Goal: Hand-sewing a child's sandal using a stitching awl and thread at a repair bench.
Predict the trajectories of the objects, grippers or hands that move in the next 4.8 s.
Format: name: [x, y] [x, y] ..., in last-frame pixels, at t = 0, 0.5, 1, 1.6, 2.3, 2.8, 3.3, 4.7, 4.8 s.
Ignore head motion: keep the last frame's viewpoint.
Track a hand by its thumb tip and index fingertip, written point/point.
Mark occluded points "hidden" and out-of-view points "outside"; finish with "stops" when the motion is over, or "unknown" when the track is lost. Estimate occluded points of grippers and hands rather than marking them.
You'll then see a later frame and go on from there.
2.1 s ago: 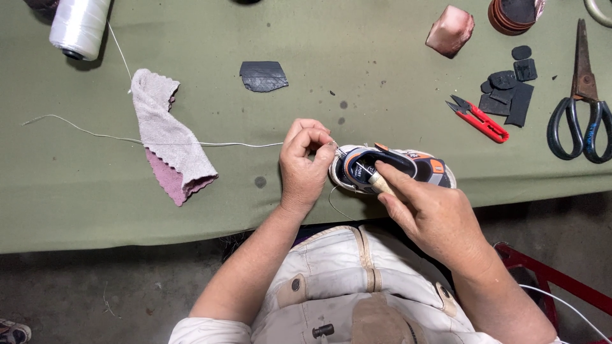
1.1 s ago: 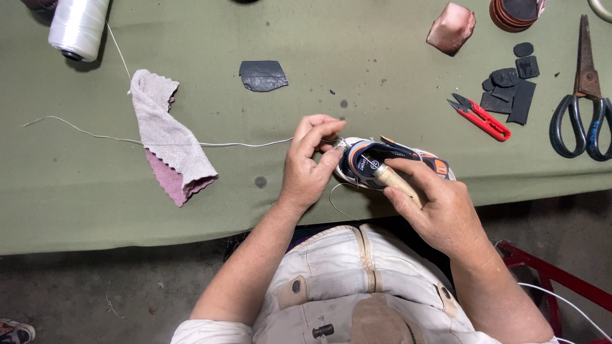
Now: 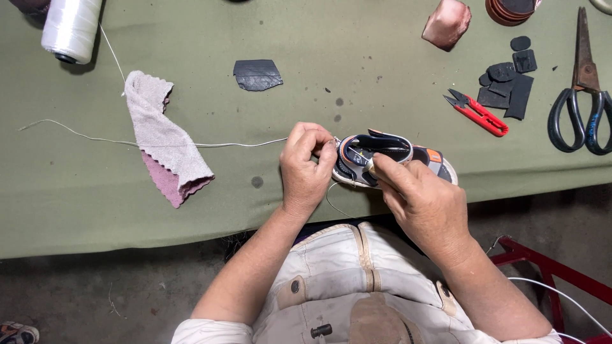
child's navy, grey and orange sandal: [392, 158] [390, 155] [384, 153] [381, 161] [383, 166] [372, 159] [374, 150] stops
wooden-handled stitching awl: [375, 167] [378, 168] [384, 162] [396, 166] [474, 86] [427, 127] stops
length of white thread: [228, 145] [228, 145] [229, 145] [228, 145] [226, 145] [246, 121] [236, 113] stops
left hand: [330, 142]/[331, 147] [325, 138]/[325, 145] [330, 141]/[330, 148] [319, 139]/[321, 144] [313, 130]/[312, 140] [253, 149]/[237, 134] [318, 176]/[313, 177] [344, 131]/[340, 131] [343, 131]/[339, 129]
right hand: [386, 181]/[377, 159] [390, 183]/[381, 160] [390, 177]/[390, 153] [409, 178]/[406, 157] [474, 102]/[480, 84] [360, 168]/[374, 163] [378, 149]/[389, 148] stops

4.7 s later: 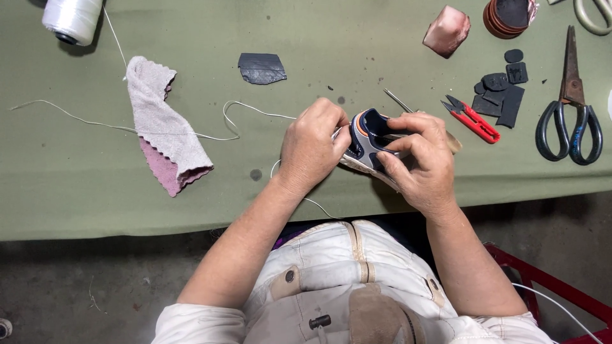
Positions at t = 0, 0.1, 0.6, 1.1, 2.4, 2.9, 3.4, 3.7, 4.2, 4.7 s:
child's navy, grey and orange sandal: [375, 145] [374, 145] [379, 150] [372, 159] [364, 166] stops
left hand: [345, 129]/[341, 128] [345, 129]/[340, 127] [339, 131]/[340, 128] [340, 133]/[345, 129] [327, 141]/[328, 140] [326, 141]/[328, 141] [328, 139]/[331, 138] [322, 139]/[332, 136] [335, 143]/[332, 126] [329, 133]/[335, 137]
right hand: [378, 149]/[387, 149] [377, 150]/[386, 149] [368, 161]/[379, 158] [357, 132]/[355, 96] [346, 152]/[347, 145] [339, 143]/[346, 140] [338, 142]/[348, 140] [337, 144]/[342, 138] [337, 141]/[345, 138] [335, 139]/[343, 137]

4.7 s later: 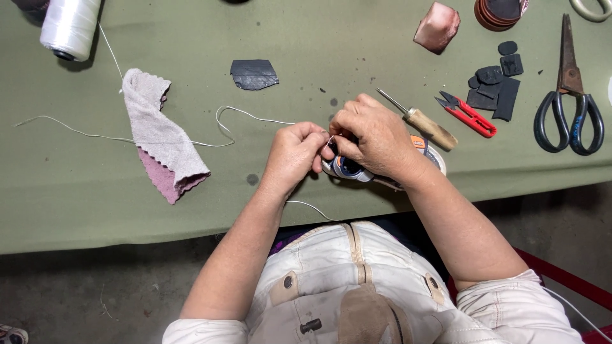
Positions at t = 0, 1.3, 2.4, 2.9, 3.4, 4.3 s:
child's navy, grey and orange sandal: [363, 167] [362, 164] [377, 161] [399, 163] [369, 173] [352, 169]
length of white thread: [229, 107] [271, 124] [246, 110] [334, 125] [322, 121] [247, 58]
left hand: [325, 134]/[331, 138] [206, 113]/[213, 126] [331, 148]/[335, 155] [326, 134]/[292, 149] [278, 110]/[258, 138] [271, 102]/[255, 111]
right hand: [332, 140]/[340, 137] [344, 131]/[326, 120] [376, 88]/[361, 95] [461, 93]/[435, 100] [452, 125]/[431, 134] [369, 19]/[340, 37]

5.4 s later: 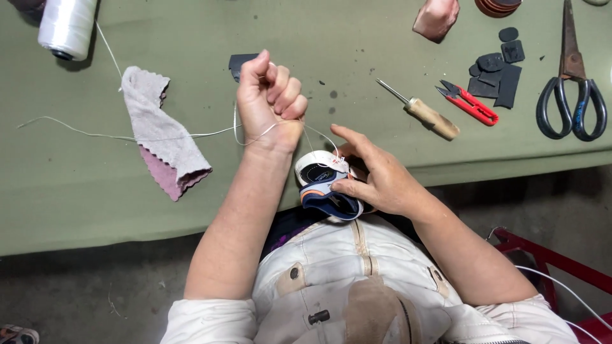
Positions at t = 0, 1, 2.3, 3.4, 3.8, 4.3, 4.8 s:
child's navy, grey and orange sandal: [330, 184] [360, 173] [349, 189] stops
wooden-handled stitching awl: [421, 110] [421, 110] [401, 178] [390, 172] [384, 174] [373, 170] [378, 172]
length of white thread: [239, 139] [278, 102] stops
left hand: [265, 53]/[268, 79] [348, 125]/[344, 117] [350, 158]/[335, 140] [351, 156]/[337, 143] [349, 155]/[333, 143] [345, 153]/[331, 142] [343, 151]/[329, 142]
right hand: [332, 186]/[334, 130] [392, 135]/[391, 106] [400, 208]/[387, 179] [393, 206]/[384, 175] [382, 205]/[375, 175] [370, 206]/[364, 172] [377, 206]/[370, 173]

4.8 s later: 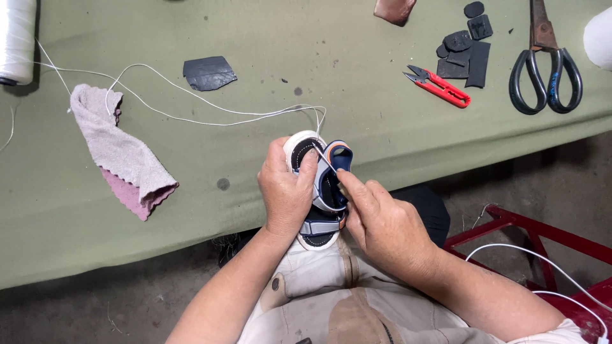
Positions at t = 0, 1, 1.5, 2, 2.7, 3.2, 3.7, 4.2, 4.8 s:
child's navy, grey and orange sandal: [319, 191] [320, 190] [317, 190] [314, 190] [320, 192] [323, 198] [316, 205] [317, 211] [321, 208]
wooden-handled stitching awl: [338, 174] [329, 172] [325, 172] [322, 168] [337, 199] [337, 219] [328, 231] [308, 241] [315, 238]
length of white thread: [229, 112] [229, 112] [229, 112] [229, 112] [229, 112] [240, 121] [257, 127] [254, 116] [251, 119]
left hand: [311, 152]/[296, 143] [310, 154]/[294, 148] [307, 152]/[287, 138] [304, 149]/[290, 142] [304, 164]/[291, 143] [310, 179]/[296, 153] [303, 189]/[289, 157] [306, 187]/[275, 127] [310, 187]/[268, 131]
right hand: [351, 205]/[339, 172] [336, 202]/[328, 171] [335, 199]/[325, 173] [329, 191]/[319, 168] [358, 134]/[370, 97] [324, 130]/[299, 137] [354, 133]/[355, 147] [331, 140]/[301, 133] [314, 125]/[308, 147]

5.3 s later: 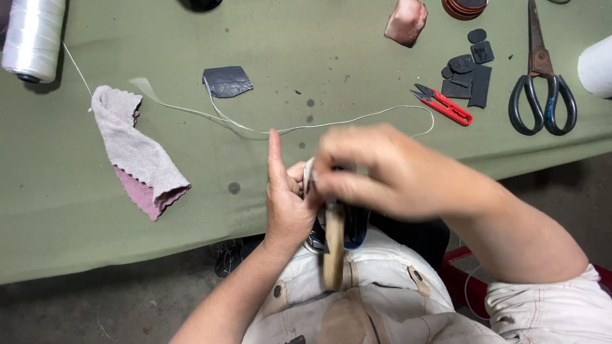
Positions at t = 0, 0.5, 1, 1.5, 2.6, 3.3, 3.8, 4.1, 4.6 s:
child's navy, grey and orange sandal: [339, 218] [326, 199] [338, 210] [338, 212] [349, 217] [345, 212] [348, 218] [348, 219] [317, 204]
wooden-handled stitching awl: [334, 232] [323, 221] [337, 239] [336, 239] [345, 248] [345, 240] [347, 248] [348, 249] [330, 214]
length of white thread: [287, 130] [313, 127] [335, 125] [353, 123] [312, 131] [351, 126] [311, 129] [337, 125] [341, 125]
left hand: [328, 179]/[269, 134] [315, 177]/[276, 136] [331, 192]/[322, 170] [333, 193]/[323, 175] [343, 199]/[334, 185] [336, 193]/[327, 183] [341, 200]/[333, 182] [342, 198]/[334, 157] [309, 171]/[306, 157]

